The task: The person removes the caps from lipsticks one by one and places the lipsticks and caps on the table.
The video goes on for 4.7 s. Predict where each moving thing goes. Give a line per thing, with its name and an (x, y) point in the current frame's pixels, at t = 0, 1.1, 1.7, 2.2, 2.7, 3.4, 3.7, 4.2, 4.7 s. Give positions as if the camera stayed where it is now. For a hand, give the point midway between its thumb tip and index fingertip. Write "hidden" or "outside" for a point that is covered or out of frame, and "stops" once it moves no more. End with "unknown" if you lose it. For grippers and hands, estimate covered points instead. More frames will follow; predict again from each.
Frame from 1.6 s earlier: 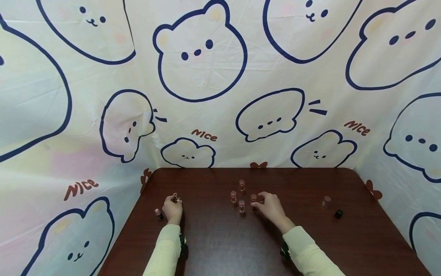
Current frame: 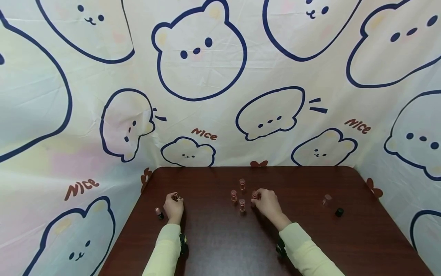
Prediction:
rose-gold lipstick tube: (254, 202) (260, 193) (257, 185) (258, 179) (259, 174) (254, 173) (252, 174) (250, 174) (249, 176)
clear pink lipstick cap: (255, 195) (262, 189) (264, 183) (266, 178) (267, 173) (263, 171) (261, 172) (259, 173) (259, 176)
left hand: (175, 197) (173, 188) (185, 181) (209, 174) (228, 174) (241, 174) (244, 174) stops
right hand: (249, 199) (255, 192) (259, 184) (262, 178) (263, 173) (258, 171) (256, 172) (254, 173) (252, 176)

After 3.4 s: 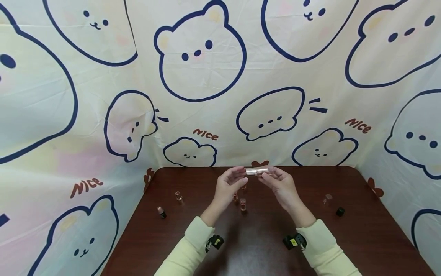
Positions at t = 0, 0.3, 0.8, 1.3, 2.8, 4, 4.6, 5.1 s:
rose-gold lipstick tube: (254, 172) (252, 173) (250, 173) (249, 175) (238, 173) (227, 175) (218, 178) (207, 182)
clear pink lipstick cap: (263, 170) (261, 171) (259, 172) (258, 174) (275, 172) (295, 179) (304, 182) (306, 187)
left hand: (241, 173) (244, 173) (244, 173) (244, 176) (230, 175) (220, 176) (213, 180) (204, 185)
right hand: (258, 170) (255, 171) (254, 172) (252, 175) (268, 172) (289, 179) (297, 182) (300, 187)

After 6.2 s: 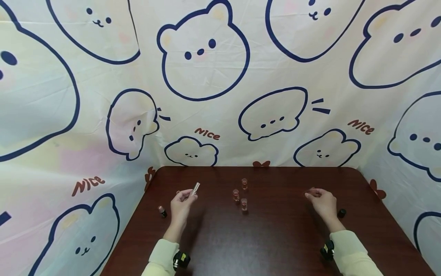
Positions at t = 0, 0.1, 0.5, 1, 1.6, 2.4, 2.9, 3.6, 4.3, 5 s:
rose-gold lipstick tube: (194, 190) (194, 191) (191, 192) (188, 194) (185, 197) (182, 201) stops
left hand: (190, 193) (190, 193) (188, 195) (185, 198) (182, 200) (180, 204) stops

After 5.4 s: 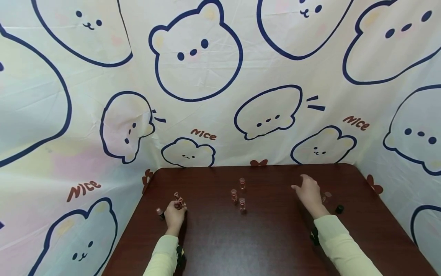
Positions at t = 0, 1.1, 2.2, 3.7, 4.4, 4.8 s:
rose-gold lipstick tube: (243, 207) (243, 207) (242, 208) (246, 184) (249, 177) (252, 172)
clear pink lipstick cap: (242, 201) (242, 201) (242, 201) (253, 180) (258, 174) (262, 171)
left hand: (179, 206) (179, 206) (179, 206) (184, 189) (203, 179) (221, 175)
right hand: (293, 181) (241, 200) (236, 205) (247, 182) (253, 175) (255, 172)

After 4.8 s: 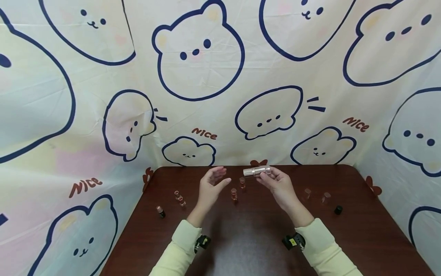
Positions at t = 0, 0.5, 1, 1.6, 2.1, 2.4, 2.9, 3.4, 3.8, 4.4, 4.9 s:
rose-gold lipstick tube: (252, 172) (252, 169) (249, 169) (248, 172) (249, 173) (248, 173) (247, 173) (239, 171) (236, 173) (227, 175) (218, 177)
clear pink lipstick cap: (263, 170) (263, 168) (261, 169) (260, 172) (260, 173) (260, 173) (258, 173) (267, 169) (271, 169) (285, 172) (295, 177)
left hand: (222, 173) (236, 171) (241, 170) (243, 172) (243, 173) (242, 174) (241, 174) (231, 173) (227, 174) (218, 178) (212, 178)
right hand: (255, 171) (256, 169) (253, 170) (252, 172) (251, 173) (251, 173) (251, 173) (262, 168) (265, 169) (279, 172) (289, 176)

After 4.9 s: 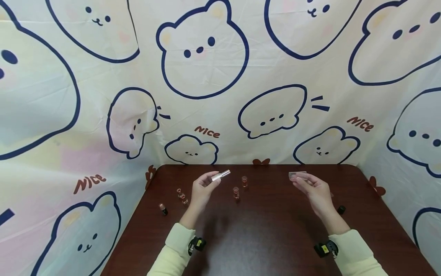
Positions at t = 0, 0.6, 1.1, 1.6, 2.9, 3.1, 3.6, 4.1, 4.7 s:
rose-gold lipstick tube: (220, 176) (216, 177) (213, 178) (210, 180) (203, 185) (202, 185) (200, 186) (200, 187) (201, 190)
clear pink lipstick cap: (298, 176) (309, 181) (317, 186) (320, 191) (320, 198) (319, 198) stops
left hand: (214, 176) (210, 178) (208, 181) (206, 183) (200, 187) (199, 188) (197, 188) (197, 189) (197, 191)
right hand: (292, 176) (303, 182) (312, 186) (317, 191) (314, 200) (313, 201) stops

